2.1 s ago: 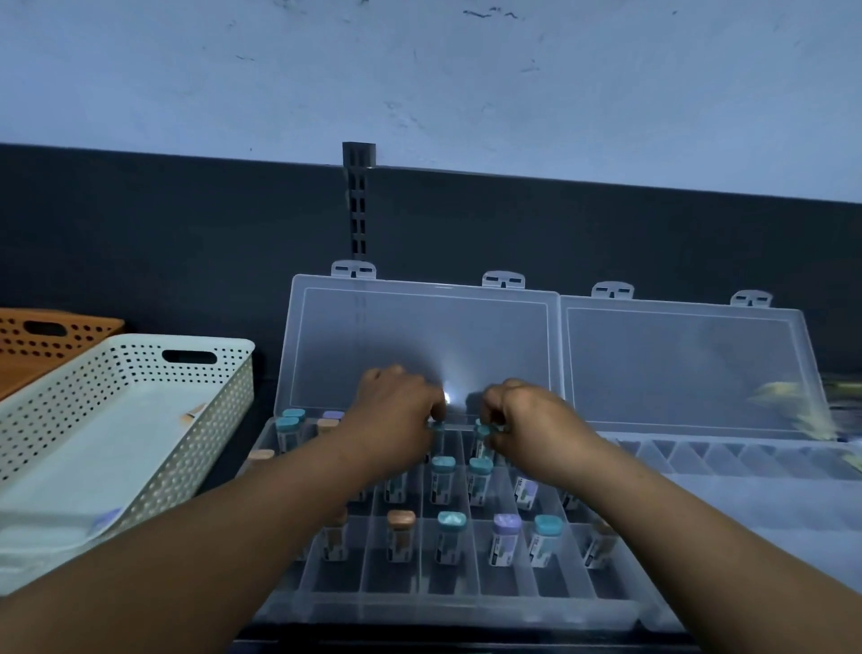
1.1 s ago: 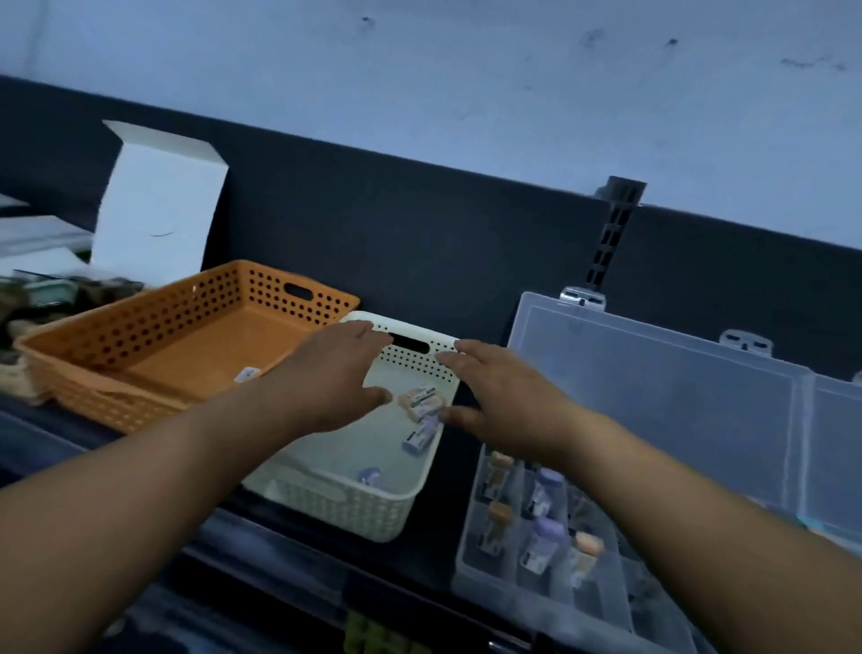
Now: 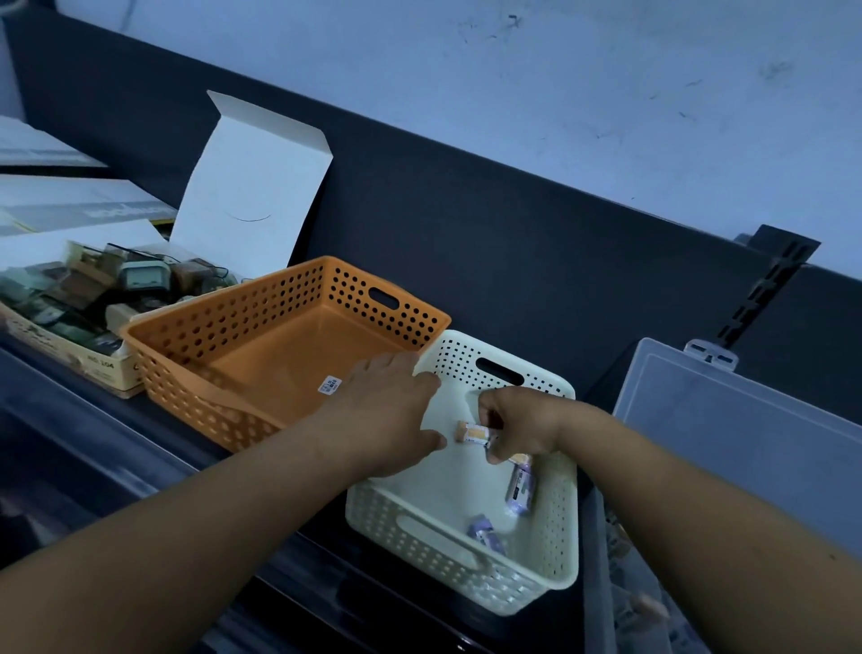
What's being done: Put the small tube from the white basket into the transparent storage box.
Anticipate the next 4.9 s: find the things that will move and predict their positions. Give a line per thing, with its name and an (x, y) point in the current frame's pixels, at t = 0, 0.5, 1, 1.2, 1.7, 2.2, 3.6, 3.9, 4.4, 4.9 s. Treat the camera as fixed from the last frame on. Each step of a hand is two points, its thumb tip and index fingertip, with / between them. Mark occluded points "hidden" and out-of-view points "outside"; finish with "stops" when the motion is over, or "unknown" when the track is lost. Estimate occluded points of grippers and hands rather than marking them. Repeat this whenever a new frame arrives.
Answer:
small tube with orange cap: (474, 433) (492, 399) (703, 431) (805, 482) outside outside hidden hidden hidden hidden
small tube with orange cap: (517, 457) (523, 447) (823, 497) outside outside outside outside stops
small tube with purple cap: (486, 535) (486, 535) (486, 535) (486, 535) (486, 535) (486, 535) (486, 535) (486, 535) (486, 535) (478, 519)
small tube with purple cap: (520, 488) (520, 488) (520, 488) (520, 488) (520, 488) (520, 488) (520, 488) (520, 488) (520, 488) (486, 500)
left hand: (454, 430)/(442, 369) (488, 381)/(499, 377) (679, 421)/(690, 414) (785, 462)/(805, 456) outside outside outside (696, 511)/(683, 402) (452, 430)/(444, 344) (447, 441)/(440, 365)
right hand: (490, 459)/(486, 432) (493, 429)/(496, 407) (805, 448)/(811, 451) outside outside outside outside (748, 556)/(733, 445) (486, 486)/(472, 401) (467, 532)/(441, 467)

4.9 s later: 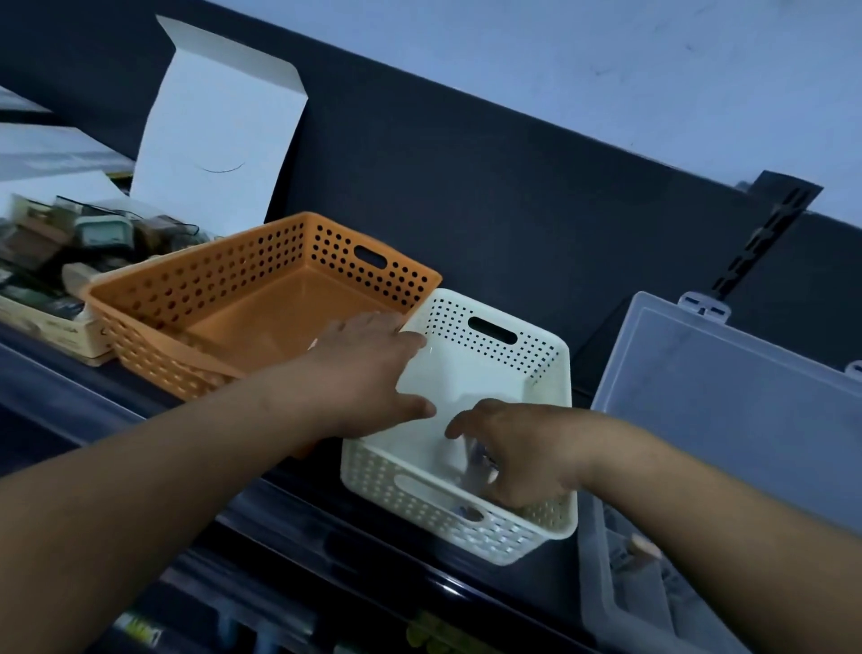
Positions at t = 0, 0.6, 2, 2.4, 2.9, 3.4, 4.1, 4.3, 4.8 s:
small tube with purple cap: (474, 474) (466, 457) (759, 434) outside outside (824, 598) hidden hidden hidden
small tube with purple cap: (482, 456) (482, 448) (780, 449) outside outside outside hidden hidden hidden
left hand: (443, 399)/(434, 323) (438, 405)/(430, 327) (742, 436)/(774, 413) outside outside (835, 580)/(827, 562) (686, 506)/(669, 363) (498, 463)/(485, 307) outside
right hand: (465, 488)/(436, 426) (480, 492)/(448, 439) (775, 447)/(794, 414) outside outside outside (721, 524)/(722, 403) (569, 479)/(582, 355) (144, 364)/(196, 241)

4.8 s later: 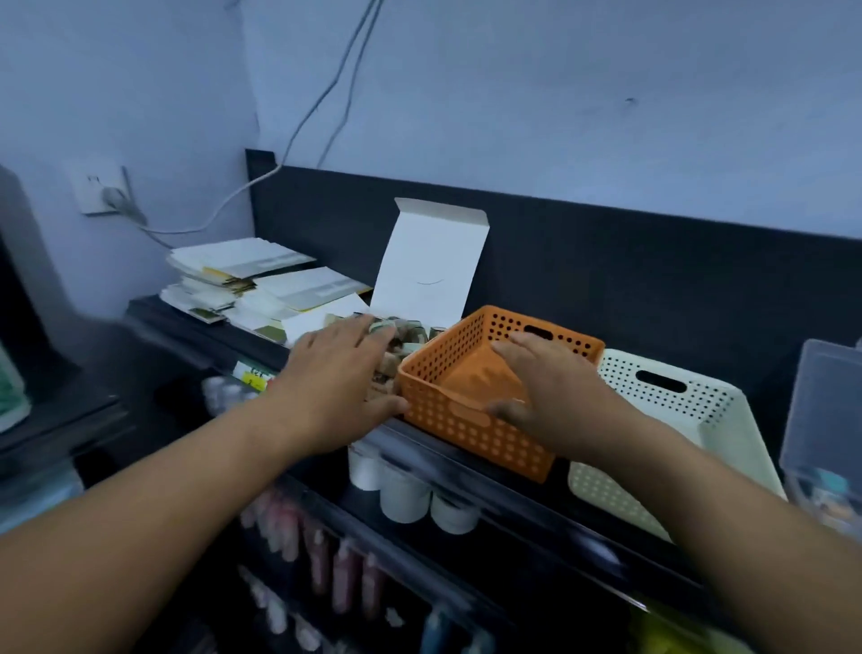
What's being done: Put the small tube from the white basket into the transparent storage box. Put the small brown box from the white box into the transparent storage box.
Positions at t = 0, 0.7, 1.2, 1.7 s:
small brown box: hidden (357, 324) (357, 309) (451, 323)
small box with green lid: hidden (382, 328) (380, 311) (509, 350)
left hand: (417, 395)/(398, 308) (372, 341)/(362, 313) (360, 321)/(359, 304) (459, 339)/(476, 313)
right hand: (479, 403)/(488, 332) (376, 331)/(388, 307) (377, 323)/(384, 295) (497, 370)/(512, 321)

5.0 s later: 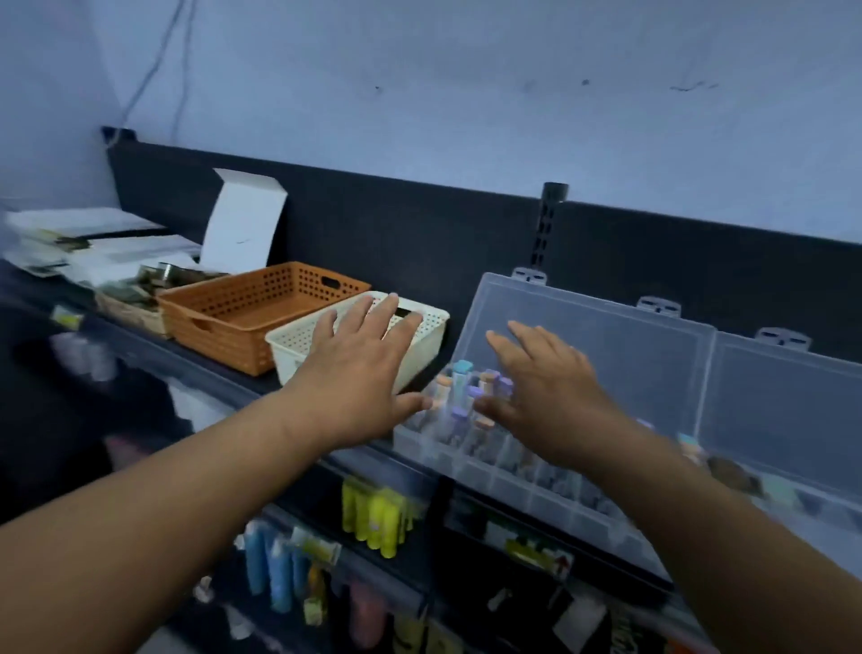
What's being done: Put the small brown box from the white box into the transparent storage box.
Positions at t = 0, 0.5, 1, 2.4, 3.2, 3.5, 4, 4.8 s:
small box with tan lid: hidden hidden hidden (159, 236) (290, 403) (418, 535) (736, 516) (855, 472)
small brown box: hidden hidden hidden (199, 248) (314, 455) (452, 638) (839, 588) outside
left hand: (436, 388)/(421, 299) (105, 369)/(81, 272) (78, 286)/(52, 223) (167, 245)/(166, 234) (288, 403)/(314, 393) (394, 530)/(463, 552) (766, 494)/(783, 502) outside
right hand: (470, 392)/(486, 321) (176, 364)/(207, 294) (143, 282)/(160, 238) (188, 246)/(205, 234) (328, 435)/(330, 421) (421, 619)/(454, 590) (857, 590)/(848, 554) outside

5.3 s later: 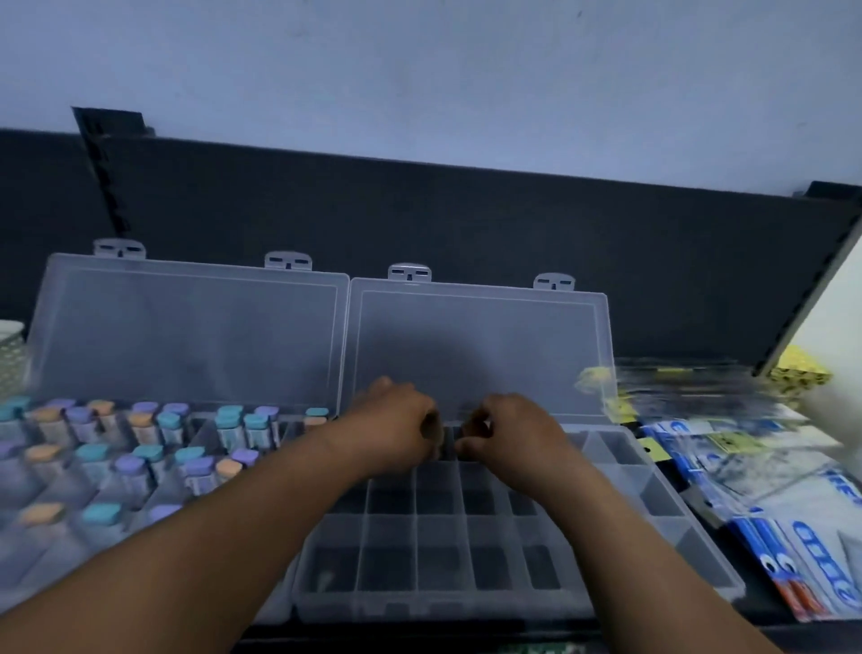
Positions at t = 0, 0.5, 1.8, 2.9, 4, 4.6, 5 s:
small box with tan lid: (438, 441) (347, 474) stops
small box with green lid: hidden hidden hidden outside hidden outside (362, 505)
small brown box: hidden hidden hidden outside hidden hidden (454, 653)
left hand: (437, 444)/(434, 432) (323, 424)/(311, 348) unknown
right hand: (453, 444)/(472, 433) (336, 413)/(364, 364) outside outside unknown

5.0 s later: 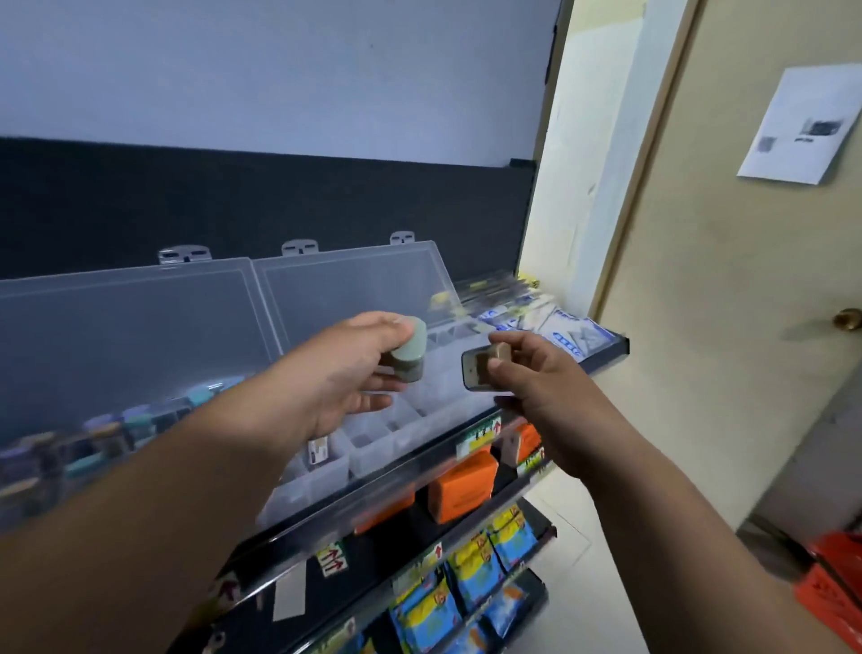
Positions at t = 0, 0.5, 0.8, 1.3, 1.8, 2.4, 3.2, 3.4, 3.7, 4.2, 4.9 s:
small box with green lid: (408, 348) (422, 302) (417, 315) (415, 340) (420, 346) (420, 346) hidden hidden hidden hidden hidden
small brown box: (485, 368) (481, 290) (478, 292) (473, 301) (473, 322) (473, 362) hidden hidden hidden hidden hidden
left hand: (408, 323)/(422, 328) (440, 316)/(429, 296) (437, 325)/(415, 315) (434, 343)/(410, 334) (429, 341)/(396, 324) (33, 599)/outside unknown
right hand: (489, 360)/(482, 332) (469, 291)/(462, 284) (448, 306)/(452, 303) (432, 319)/(439, 315) (426, 320)/(426, 317) (73, 562)/(47, 438) unknown

